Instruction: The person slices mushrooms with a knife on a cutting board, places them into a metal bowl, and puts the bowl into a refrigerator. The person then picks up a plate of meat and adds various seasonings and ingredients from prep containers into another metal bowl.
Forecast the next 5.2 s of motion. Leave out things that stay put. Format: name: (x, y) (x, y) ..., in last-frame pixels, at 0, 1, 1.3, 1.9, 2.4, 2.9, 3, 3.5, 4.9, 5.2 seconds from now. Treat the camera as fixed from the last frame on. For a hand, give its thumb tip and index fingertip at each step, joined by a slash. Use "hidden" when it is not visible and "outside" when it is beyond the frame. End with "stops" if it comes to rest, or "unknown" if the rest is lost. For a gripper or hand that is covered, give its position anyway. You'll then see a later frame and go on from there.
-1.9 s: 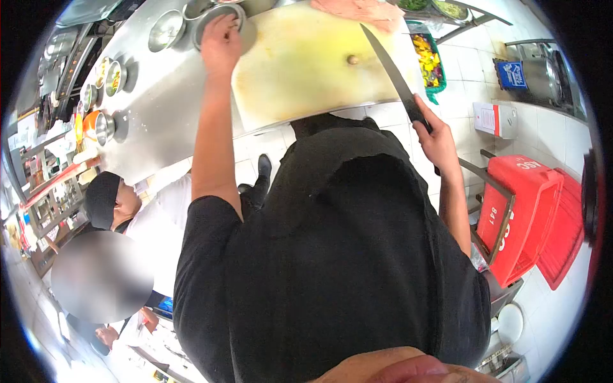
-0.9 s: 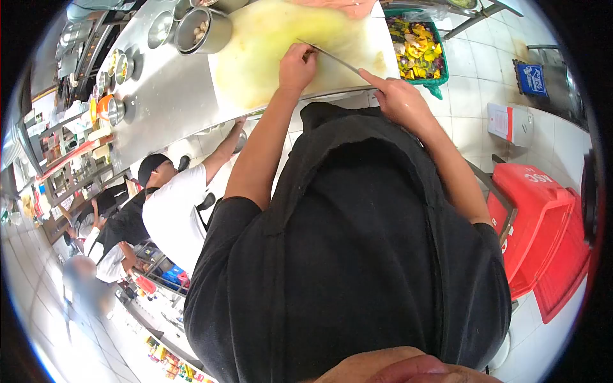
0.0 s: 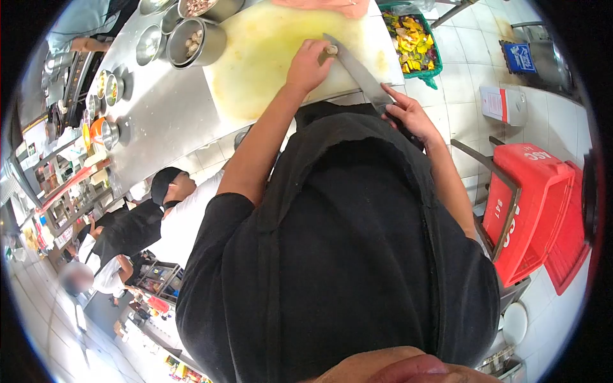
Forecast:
large black-handled kitchen knife: (367, 82) (291, 95) (328, 77) (335, 73) (377, 51) (321, 61) (294, 79) (349, 57) (304, 43) (288, 46)
deep metal bowl of mushrooms: (195, 43) (190, 44) (193, 42) (196, 41) (197, 41) (195, 43) (194, 42) (194, 43) (193, 49) (193, 64)
left hand: (330, 59)/(327, 43) (172, 59)/(160, 55) (176, 56)/(164, 54) (176, 59)/(166, 55) (178, 60)/(167, 56) (177, 62)/(167, 58) (178, 61)/(166, 57) (178, 62)/(168, 58) (179, 70)/(179, 72) (176, 88)/(172, 97)
right hand: (389, 108)/(382, 87) (307, 119)/(301, 105) (324, 117)/(327, 102) (331, 118)/(335, 103) (358, 88)/(366, 76) (315, 104)/(315, 87) (292, 114)/(290, 100) (337, 104)/(343, 90) (298, 76)/(302, 58) (229, 102)/(216, 80)

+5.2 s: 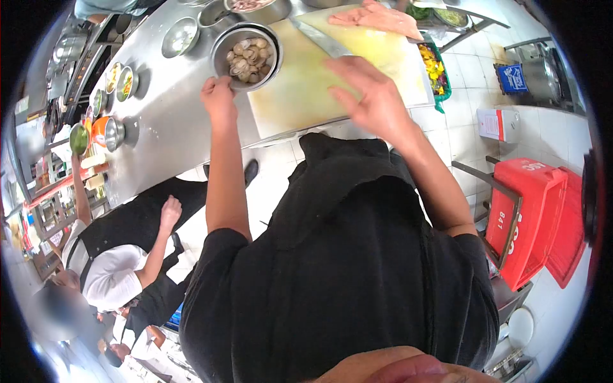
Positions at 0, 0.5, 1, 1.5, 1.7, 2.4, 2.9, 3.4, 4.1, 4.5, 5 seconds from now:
deep metal bowl of mushrooms: (247, 57) (426, 55) (510, 90) (530, 66) (536, 58) hidden hidden hidden hidden hidden hidden
left hand: (227, 78)/(221, 86) (406, 63)/(405, 61) (501, 83)/(502, 82) (522, 56)/(523, 55) (530, 48)/(530, 48) unknown
right hand: (333, 92)/(327, 64) (550, 251)/(557, 249) (557, 166)/(555, 154) (510, 148)/(507, 148) (520, 137)/(517, 138) unknown

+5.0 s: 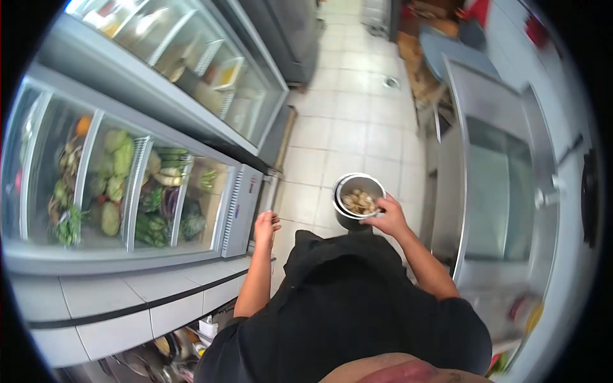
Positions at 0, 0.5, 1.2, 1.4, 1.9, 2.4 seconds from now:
deep metal bowl of mushrooms: (359, 200) (343, 110) (334, 29) (318, 3) outside (139, 45)
glass refrigerator door: (192, 67) (192, 67) (184, 59) (193, 52) (224, 14) (205, 59)
left hand: (269, 211)/(274, 213) (250, 96)/(255, 99) outside outside outside outside
right hand: (363, 223)/(372, 208) (352, 126)/(363, 119) (343, 35)/(350, 29) (329, 7)/(334, 2) outside (138, 39)/(133, 35)

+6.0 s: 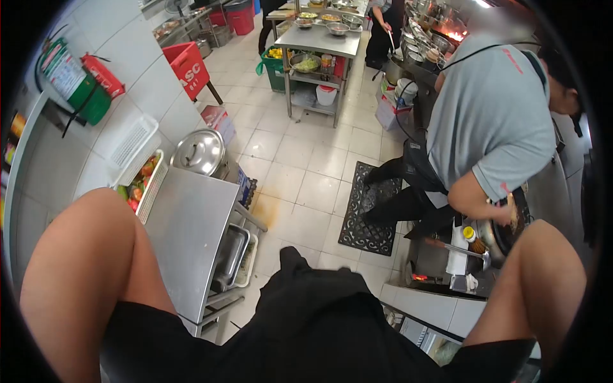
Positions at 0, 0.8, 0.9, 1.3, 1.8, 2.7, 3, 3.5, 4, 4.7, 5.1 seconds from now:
metal bowl of sliced brown meat: (304, 23) (304, 23) (304, 23) (304, 23) (304, 23) (266, 12) (253, 11) (229, 8) (222, 8) (218, 6) (228, 3)

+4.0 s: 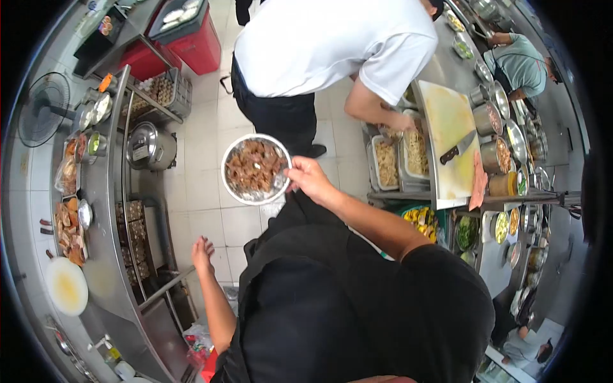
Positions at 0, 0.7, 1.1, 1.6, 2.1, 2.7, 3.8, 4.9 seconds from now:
metal bowl of sliced brown meat: (257, 169) (173, 95) (194, 59) (247, 24) (316, 17) (355, 20) (378, 34) (380, 30)
left hand: (200, 238)/(202, 236) (156, 182)/(160, 183) (153, 121)/(157, 123) (191, 52)/(193, 55) (241, 28)/(241, 31) (333, 7)/(333, 11) (374, 26)/(374, 25) (374, 22)/(373, 21)
right hand: (284, 171)/(283, 175) (189, 89)/(189, 92) (205, 59)/(205, 61) (253, 29)/(252, 31) (319, 23)/(317, 23) (354, 24)/(352, 24) (437, 59)/(446, 63) (418, 48)/(419, 51)

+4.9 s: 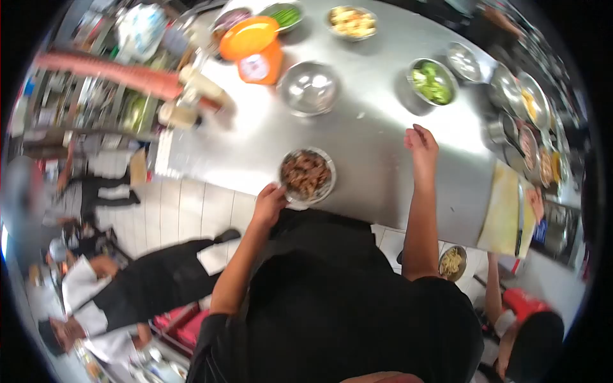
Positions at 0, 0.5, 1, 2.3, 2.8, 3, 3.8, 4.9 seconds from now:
metal bowl of sliced brown meat: (306, 175) (238, 169) (156, 198) (111, 202) (108, 197) (106, 192) (91, 192) (142, 192)
pinch of yellow ginger strips: hidden hidden hidden hidden hidden hidden (91, 189) (144, 192)
left hand: (284, 187)/(281, 189) (225, 186)/(223, 190) (155, 216)/(154, 220) (114, 215)/(114, 217) (110, 211)/(109, 214) (107, 206)/(107, 209) (100, 200)/(99, 202) (130, 203)/(132, 204)
right hand: (412, 130)/(413, 124) (277, 124)/(276, 116) (113, 157)/(106, 143) (50, 106)/(43, 110) (39, 115)/(40, 113) (39, 112)/(40, 110) (81, 179)/(81, 177) (150, 203)/(151, 203)

